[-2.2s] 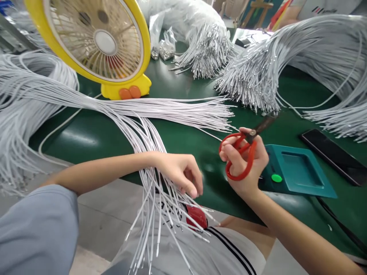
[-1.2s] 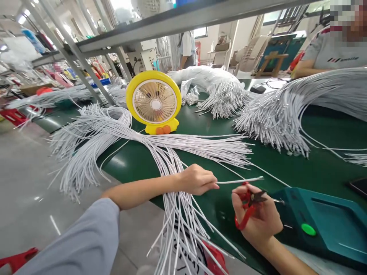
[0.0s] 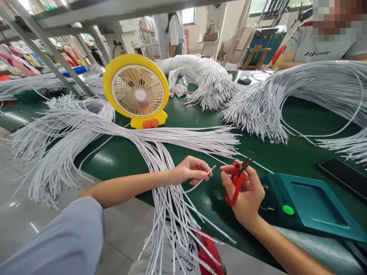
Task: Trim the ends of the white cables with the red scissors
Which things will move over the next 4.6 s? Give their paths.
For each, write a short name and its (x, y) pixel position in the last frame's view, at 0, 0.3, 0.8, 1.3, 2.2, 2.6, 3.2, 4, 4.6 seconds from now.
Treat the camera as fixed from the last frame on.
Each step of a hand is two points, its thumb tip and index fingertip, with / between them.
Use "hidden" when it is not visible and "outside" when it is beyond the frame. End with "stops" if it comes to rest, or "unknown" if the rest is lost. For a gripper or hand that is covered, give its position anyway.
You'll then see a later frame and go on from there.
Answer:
red-handled scissors: (237, 179) (235, 178) (228, 180) (227, 180) (227, 184) (210, 205) (209, 202) (238, 182) (230, 182)
white cable: (202, 180) (200, 179) (202, 184) (201, 184) (200, 225) hidden hidden hidden hidden
white cable: hidden hidden hidden hidden hidden (188, 147) (200, 154) (203, 180) (200, 175)
left hand: (210, 176)/(211, 176) (210, 174)/(207, 177) (211, 179)/(209, 183) (209, 178)/(208, 181) (203, 226)/(198, 225) (189, 147)/(188, 149) (197, 154)/(197, 156) (213, 191)/(213, 185) (208, 169)/(205, 170)
right hand: (222, 174)/(232, 162) (219, 175)/(230, 162) (214, 179)/(223, 164) (213, 179)/(222, 164) (213, 185)/(217, 169) (202, 202)/(201, 186) (204, 202)/(202, 188) (225, 176)/(234, 164) (216, 178)/(226, 165)

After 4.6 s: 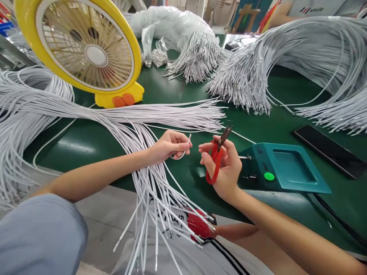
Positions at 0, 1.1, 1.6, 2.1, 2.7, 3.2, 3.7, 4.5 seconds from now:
red-handled scissors: (217, 155) (215, 155) (219, 152) (216, 159) (211, 168) (230, 163) (219, 154) (215, 153)
white cable: (185, 152) (190, 155) (188, 182) hidden hidden hidden hidden hidden
white cable: hidden hidden hidden (186, 132) (184, 128) (190, 180) (186, 154) (185, 156)
left hand: (194, 144)/(191, 146) (195, 163)/(190, 159) (190, 188)/(188, 185) (185, 135)/(186, 134) (183, 131)/(183, 133) (192, 187)/(180, 175) (195, 150)/(195, 153) (193, 148)/(191, 156)
right hand: (203, 153)/(213, 137) (199, 158)/(209, 140) (202, 154)/(214, 137) (203, 158)/(212, 142) (201, 162)/(207, 147) (215, 159)/(231, 143) (205, 151)/(214, 137) (201, 154)/(209, 139)

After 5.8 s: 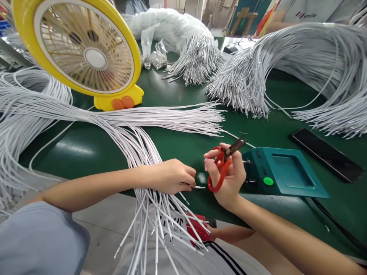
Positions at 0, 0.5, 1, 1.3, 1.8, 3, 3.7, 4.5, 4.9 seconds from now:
red-handled scissors: (223, 163) (217, 164) (214, 169) (242, 163) (259, 154) (221, 158) (224, 159) (226, 160) (234, 160)
white cable: hidden hidden (170, 121) (191, 149) (199, 222) (191, 167) (192, 167) (195, 166) (188, 216)
left hand: (193, 188)/(191, 192) (178, 133)/(176, 136) (168, 125)/(170, 122) (188, 146)/(187, 145) (201, 218)/(196, 221) (197, 162)/(199, 166) (198, 167)/(199, 169) (199, 171)/(197, 172) (189, 209)/(187, 213)
right hand: (207, 160)/(219, 145) (205, 161)/(213, 147) (202, 165)/(210, 150) (225, 157)/(240, 144) (242, 146)/(255, 135) (205, 159)/(217, 143) (206, 161)/(219, 146) (209, 158)/(222, 144) (215, 158)/(230, 146)

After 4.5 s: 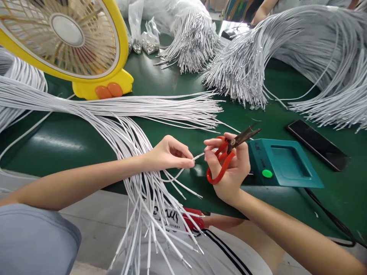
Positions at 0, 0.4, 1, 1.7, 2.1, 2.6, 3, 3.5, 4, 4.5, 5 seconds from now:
red-handled scissors: (227, 153) (236, 153) (227, 162) (229, 153) (218, 151) (216, 151) stops
white cable: (193, 160) (185, 211) hidden hidden hidden hidden hidden hidden hidden hidden hidden
white cable: hidden hidden (176, 125) (181, 151) (179, 147) (180, 150) (180, 153) (182, 156) stops
left hand: (197, 165)/(195, 166) (186, 205)/(183, 208) (174, 128)/(173, 130) (186, 158)/(192, 158) (186, 143)/(188, 142) (187, 142)/(190, 147) (188, 146)/(189, 150) (191, 154)/(188, 155) (189, 151)/(189, 155) stops
right hand: (207, 151)/(223, 135) (214, 150)/(232, 137) (207, 159)/(224, 143) (210, 151)/(226, 136) (201, 152)/(214, 136) (200, 152)/(213, 135) (199, 154)/(211, 135) (198, 155)/(211, 135) stops

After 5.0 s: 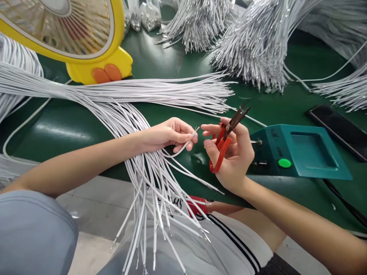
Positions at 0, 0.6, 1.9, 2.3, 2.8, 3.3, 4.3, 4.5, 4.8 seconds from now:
red-handled scissors: (225, 137) (226, 132) (238, 133) (247, 130) (266, 124) (241, 132) (231, 132) (229, 135) (226, 138)
white cable: hidden hidden (162, 91) (170, 93) (197, 116) (192, 145) (193, 148) stops
left hand: (197, 137)/(196, 143) (195, 135)/(191, 140) (154, 99)/(161, 100) (165, 93)/(167, 93) (192, 121)/(195, 120) (203, 141)/(206, 143) (204, 148)/(197, 146) (205, 151)/(200, 148) (205, 150)/(200, 150)
right hand: (205, 142)/(220, 119) (206, 139)/(220, 119) (215, 135)/(235, 114) (224, 127)/(245, 108) (244, 119)/(270, 101) (218, 133)/(236, 112) (205, 137)/(223, 116) (205, 138)/(221, 119) (203, 141)/(219, 120)

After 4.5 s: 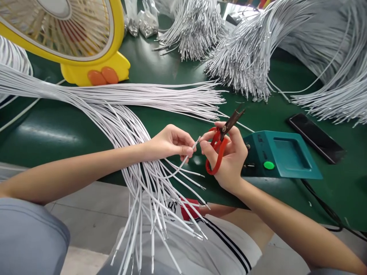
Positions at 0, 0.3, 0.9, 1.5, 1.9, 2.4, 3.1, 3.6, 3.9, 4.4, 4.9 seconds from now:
red-handled scissors: (221, 141) (219, 143) (220, 142) (217, 144) (217, 145) (213, 146) (210, 138) (209, 137) (210, 139) (208, 143) (223, 136)
white cable: (189, 154) (190, 154) (190, 151) (190, 155) (192, 158) (182, 141) (178, 137) (176, 138) (177, 137) stops
left hand: (200, 155)/(195, 152) (201, 155)/(195, 154) (200, 156)/(192, 151) (200, 156)/(194, 154) (202, 163)/(195, 163) (195, 134)/(195, 133) (192, 127)/(189, 130) (192, 127)/(187, 131) (192, 130)/(188, 132) stops
right hand: (200, 143)/(214, 126) (198, 145)/(213, 127) (199, 146)/(214, 127) (198, 144)/(212, 129) (198, 146)/(212, 129) (201, 144)/(205, 125) (211, 141)/(208, 126) (210, 140)/(208, 127) (209, 141)/(207, 129) (205, 144)/(206, 133) (211, 137)/(216, 124)

